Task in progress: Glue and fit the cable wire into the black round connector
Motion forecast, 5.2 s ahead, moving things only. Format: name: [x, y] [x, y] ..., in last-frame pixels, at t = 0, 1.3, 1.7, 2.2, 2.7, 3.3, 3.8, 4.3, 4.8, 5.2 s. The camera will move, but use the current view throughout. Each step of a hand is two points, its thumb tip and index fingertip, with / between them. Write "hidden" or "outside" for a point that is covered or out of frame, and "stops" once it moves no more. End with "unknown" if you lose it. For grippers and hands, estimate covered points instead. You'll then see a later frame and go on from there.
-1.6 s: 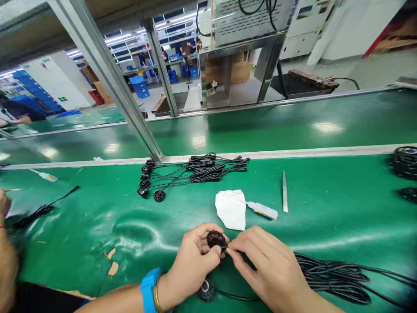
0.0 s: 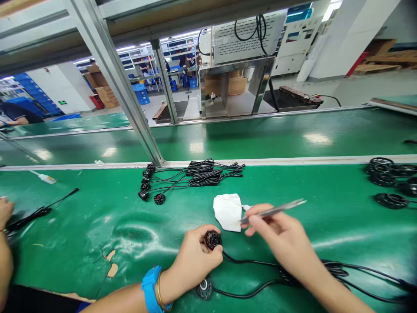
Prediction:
metal tweezers: [274, 210] [236, 243] [263, 232] [244, 242] [228, 244] [244, 240] [238, 236] [240, 236] [233, 242] [241, 236]
left hand: [221, 249]/[223, 236] [223, 249]/[228, 246] [222, 248]/[225, 239] [223, 249]/[227, 246] [224, 252]/[227, 249] [222, 249]/[226, 244] [221, 250]/[226, 246] [221, 249]/[227, 244] [223, 251]/[228, 247] [222, 248]/[228, 242]
right hand: [252, 214]/[249, 217] [224, 243]/[217, 246] [239, 232]/[235, 238] [228, 242]/[222, 245] [221, 242]/[215, 247] [230, 240]/[225, 242] [226, 238]/[221, 240] [226, 237]/[222, 241] [219, 241]/[217, 249] [225, 235]/[224, 240]

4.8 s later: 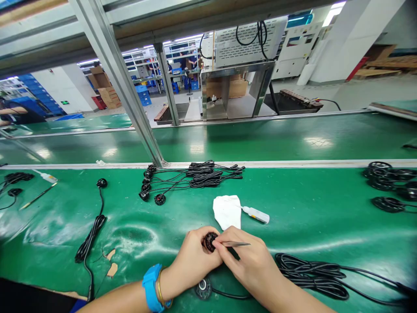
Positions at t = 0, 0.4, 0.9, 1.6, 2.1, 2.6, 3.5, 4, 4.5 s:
metal tweezers: [232, 243] [239, 236] [224, 255] [286, 197] [241, 240] [223, 247] [285, 203] stops
left hand: [223, 253]/[228, 248] [222, 250]/[227, 244] [219, 258]/[225, 250] [220, 256]/[221, 241] [223, 257]/[229, 248] [220, 259]/[226, 253] [222, 244]/[220, 230] [218, 243]/[220, 237] [220, 249]/[228, 239]
right hand: [219, 242]/[216, 250] [224, 236]/[223, 241] [215, 248]/[214, 253] [265, 200]/[262, 200] [233, 243]/[226, 243] [223, 250]/[213, 253] [228, 253]/[226, 254] [232, 251]/[227, 252] [233, 252]/[226, 253]

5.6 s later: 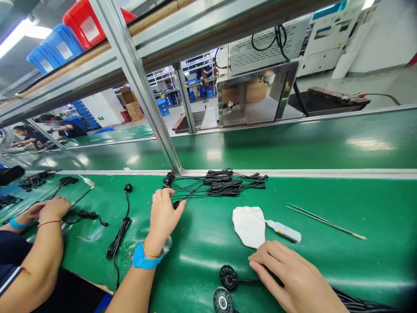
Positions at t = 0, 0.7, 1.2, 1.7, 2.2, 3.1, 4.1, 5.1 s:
black round connector with cable: hidden [161, 196] [203, 216] [232, 237] [238, 246] [241, 248] [237, 254] [239, 250]
left hand: [181, 200]/[177, 192] [165, 195]/[162, 191] [209, 225]/[208, 208] [237, 250]/[237, 227] [237, 248]/[245, 234] [241, 255]/[245, 234] [234, 238]/[249, 245] [246, 251]/[248, 238]
right hand: [257, 263]/[253, 268] [219, 184]/[221, 179] [350, 259]/[336, 256] [261, 268]/[252, 257] [270, 260]/[259, 248] [266, 260]/[267, 275] [265, 265]/[257, 263] [259, 260]/[254, 267]

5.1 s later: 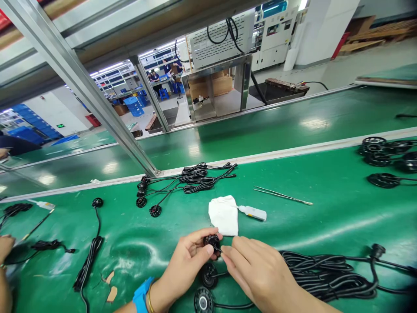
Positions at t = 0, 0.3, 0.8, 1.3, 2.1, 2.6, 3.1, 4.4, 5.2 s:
black round connector with cable: [212, 244] [211, 247] [209, 248] [213, 246] [214, 253] [212, 253] [213, 247] [214, 248] [214, 245]
left hand: [216, 246]/[220, 231] [219, 252]/[220, 238] [216, 246]/[220, 242] [215, 246]/[220, 229] [217, 255]/[224, 237] [212, 250]/[222, 236] [218, 252]/[220, 231] [219, 255]/[221, 235] [218, 249]/[219, 230]
right hand: [228, 251]/[226, 258] [227, 254]/[227, 265] [224, 258]/[223, 263] [229, 248]/[231, 260] [230, 249]/[230, 262] [229, 254]/[225, 259] [230, 254]/[229, 265] [226, 257]/[228, 269] [225, 247]/[229, 260]

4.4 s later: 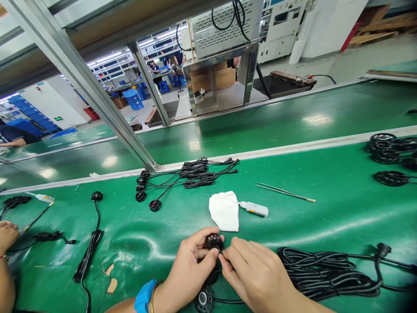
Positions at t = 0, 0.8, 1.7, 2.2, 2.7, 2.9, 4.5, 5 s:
left hand: [220, 251]/[222, 230] [219, 245]/[220, 226] [218, 243]/[215, 225] [220, 248]/[214, 231] [217, 243]/[214, 227] [217, 245]/[214, 228] [222, 260]/[217, 237] [219, 249]/[216, 234]
right hand: [227, 253]/[228, 265] [226, 243]/[230, 255] [231, 242]/[230, 249] [230, 243]/[230, 254] [228, 246]/[225, 241] [230, 244]/[226, 246] [223, 256]/[222, 261] [250, 205]/[251, 206]

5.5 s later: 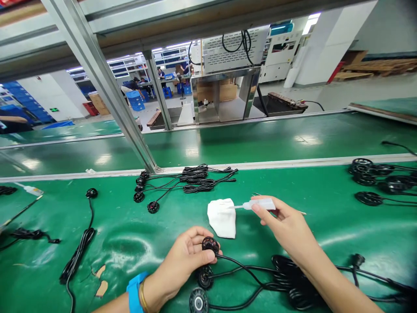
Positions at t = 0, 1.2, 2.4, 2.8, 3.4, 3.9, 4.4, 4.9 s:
small white glue bottle: [262, 204] [253, 217] [263, 229] [269, 233] [256, 219] [247, 215] stops
left hand: [218, 254]/[213, 239] [219, 255]/[214, 240] [217, 246]/[210, 237] [217, 246]/[210, 237] [219, 249]/[211, 240] [218, 250]/[211, 239] [219, 249]/[214, 239] [219, 254]/[213, 242]
right hand: [252, 204]/[250, 201] [245, 219]/[245, 209] [253, 229]/[252, 228] [258, 233]/[256, 230] [247, 217]/[245, 212] [237, 237]/[236, 231] [229, 251]/[221, 254] [228, 251]/[221, 256]

